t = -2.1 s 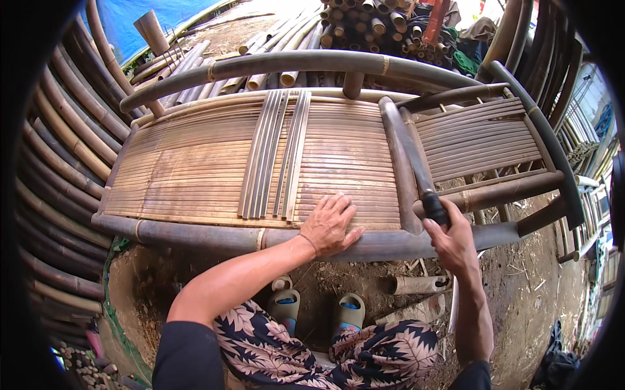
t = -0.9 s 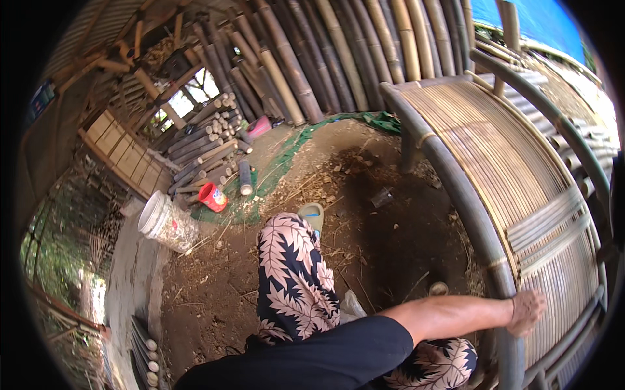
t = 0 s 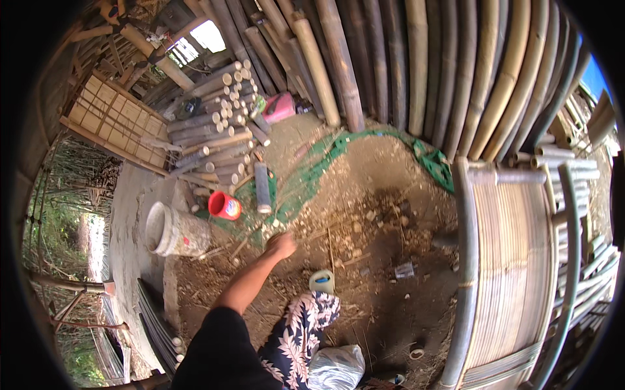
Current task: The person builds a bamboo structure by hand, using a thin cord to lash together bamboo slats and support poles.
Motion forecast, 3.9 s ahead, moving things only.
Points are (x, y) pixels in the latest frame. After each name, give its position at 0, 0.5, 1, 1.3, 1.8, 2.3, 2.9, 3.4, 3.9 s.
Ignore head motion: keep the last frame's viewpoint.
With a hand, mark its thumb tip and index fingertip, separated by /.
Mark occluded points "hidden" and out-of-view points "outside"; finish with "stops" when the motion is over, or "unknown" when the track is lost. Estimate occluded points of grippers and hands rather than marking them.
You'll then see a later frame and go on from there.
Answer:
grey knit work glove: hidden hidden hidden (285, 3) (297, 62) (374, 180) outside outside outside
left hand: (295, 250)/(288, 248) (298, 89)/(294, 85) (289, 17)/(288, 15) outside/(277, 5) (275, 51)/(304, 55) (369, 184)/(390, 174) outside outside outside
right hand: (389, 343)/(396, 342) (376, 251)/(383, 256) (383, 195)/(388, 205) (376, 185)/(384, 193) (303, 73)/(313, 76) (358, 218)/(372, 229) outside outside outside

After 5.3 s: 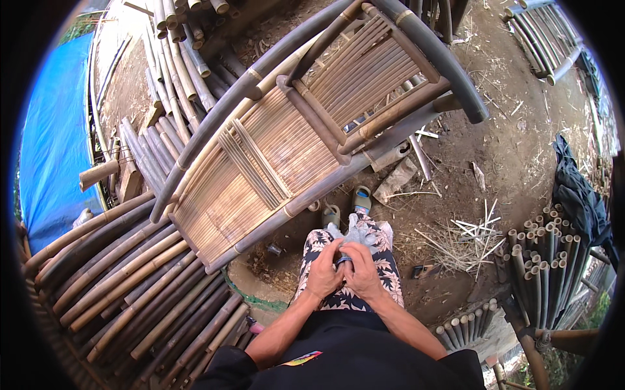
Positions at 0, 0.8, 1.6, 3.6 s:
grey knit work glove: (350, 239) (335, 216) (377, 178) hidden
left hand: (342, 262)/(339, 238) (346, 224)/(346, 221) (375, 214)/(369, 209) (377, 170)/(376, 172)
right hand: (347, 262)/(343, 249) (348, 241)/(347, 234) (390, 173)/(377, 165) (406, 145)/(400, 140)

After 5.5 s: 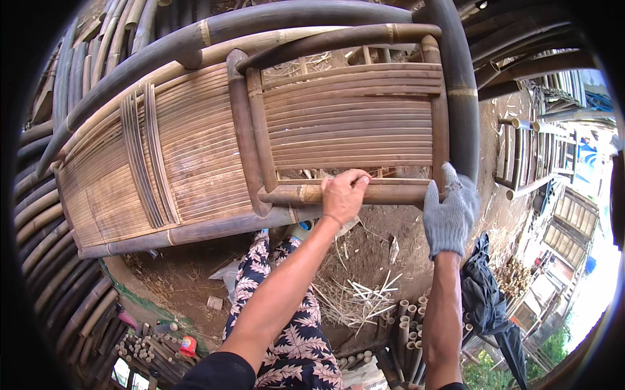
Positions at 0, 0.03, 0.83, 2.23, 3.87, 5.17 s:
thin orange cord: hidden hidden (397, 193) (380, 255) (399, 205) (356, 216)
left hand: (366, 177)/(365, 179) (368, 181)/(367, 183) (369, 197)/(373, 170) outside/(389, 387) (370, 212)/(360, 179) (324, 199)/(330, 188)
right hand: (432, 186)/(444, 175) (426, 191)/(438, 177) (449, 319)/(466, 298) (443, 306)/(443, 307) (432, 243)/(428, 242) (397, 249)/(402, 242)

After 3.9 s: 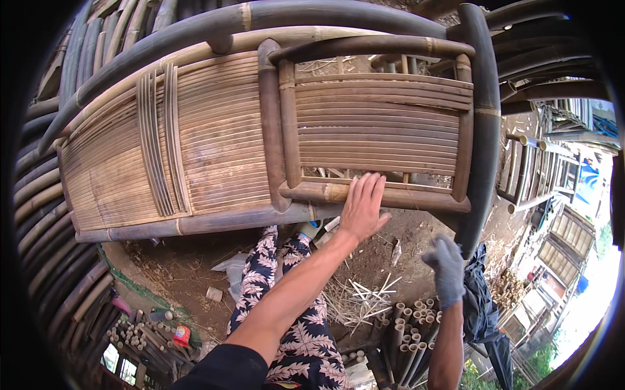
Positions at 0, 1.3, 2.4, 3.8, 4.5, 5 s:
thin orange cord: (415, 210) (386, 212) (351, 180) (367, 217) (357, 207) (362, 225)
left hand: (387, 215)/(381, 182) (349, 200)/(356, 189) (338, 176)/(332, 179) (338, 185)/(342, 167) (406, 301)/(389, 305) (316, 366)/(316, 362)
right hand: (444, 249)/(440, 247) (421, 254)/(425, 247) (365, 179)/(366, 188) (427, 344)/(422, 349) (432, 213)/(420, 213) (376, 184)/(362, 201)

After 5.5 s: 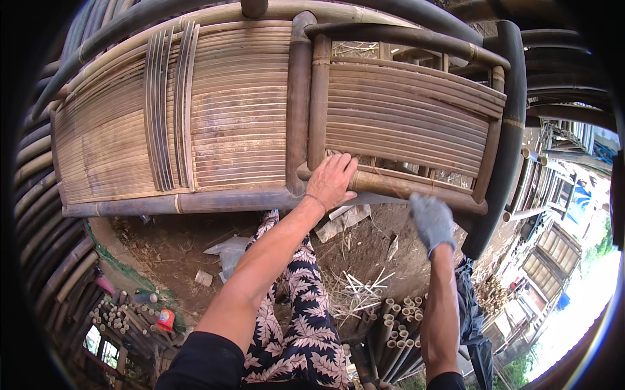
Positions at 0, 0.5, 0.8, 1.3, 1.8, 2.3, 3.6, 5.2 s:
thin orange cord: (395, 180) (376, 199) (414, 179) (404, 170) (387, 203) (369, 233) (360, 201) (405, 204)
thin bamboo slat: (402, 159) (402, 159) (402, 159) (406, 165) (410, 169) (399, 168) (399, 171) (407, 171)
left hand: (355, 194)/(356, 159) (353, 194)/(355, 159) (366, 189)/(367, 148) (360, 188)/(364, 150) (392, 201)/(400, 166) (408, 197)/(413, 165) (363, 161)/(357, 164) (359, 177)/(358, 149)
right hand: (413, 204)/(412, 204) (381, 233)/(383, 234) (460, 198)/(463, 192) (449, 173)/(453, 166) (444, 189)/(451, 180) (442, 178)/(449, 178) (381, 157)/(384, 168) (479, 338)/(474, 338)

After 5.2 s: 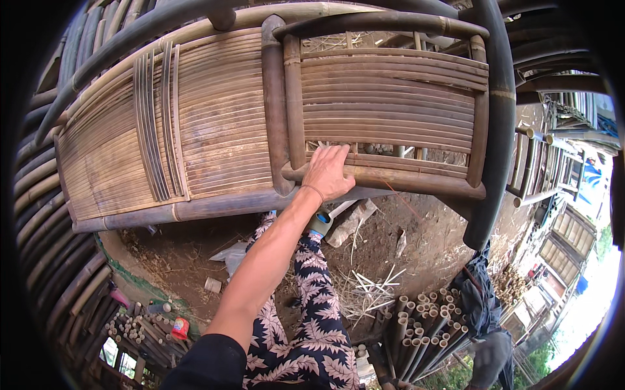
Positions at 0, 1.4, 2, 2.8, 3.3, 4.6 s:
thin orange cord: (400, 197) (346, 204) (360, 218) (378, 236) (411, 168) (454, 215)
left hand: (347, 173)/(344, 144) (353, 192)/(360, 157) (385, 179)/(402, 158) (397, 164)/(397, 159) (406, 157)/(400, 165) (409, 181)/(413, 152)
right hand: (486, 338)/(481, 337) (347, 223)/(350, 218) (397, 244)/(417, 240) (459, 161)/(459, 171) (410, 174)/(413, 171) (519, 319)/(510, 324)

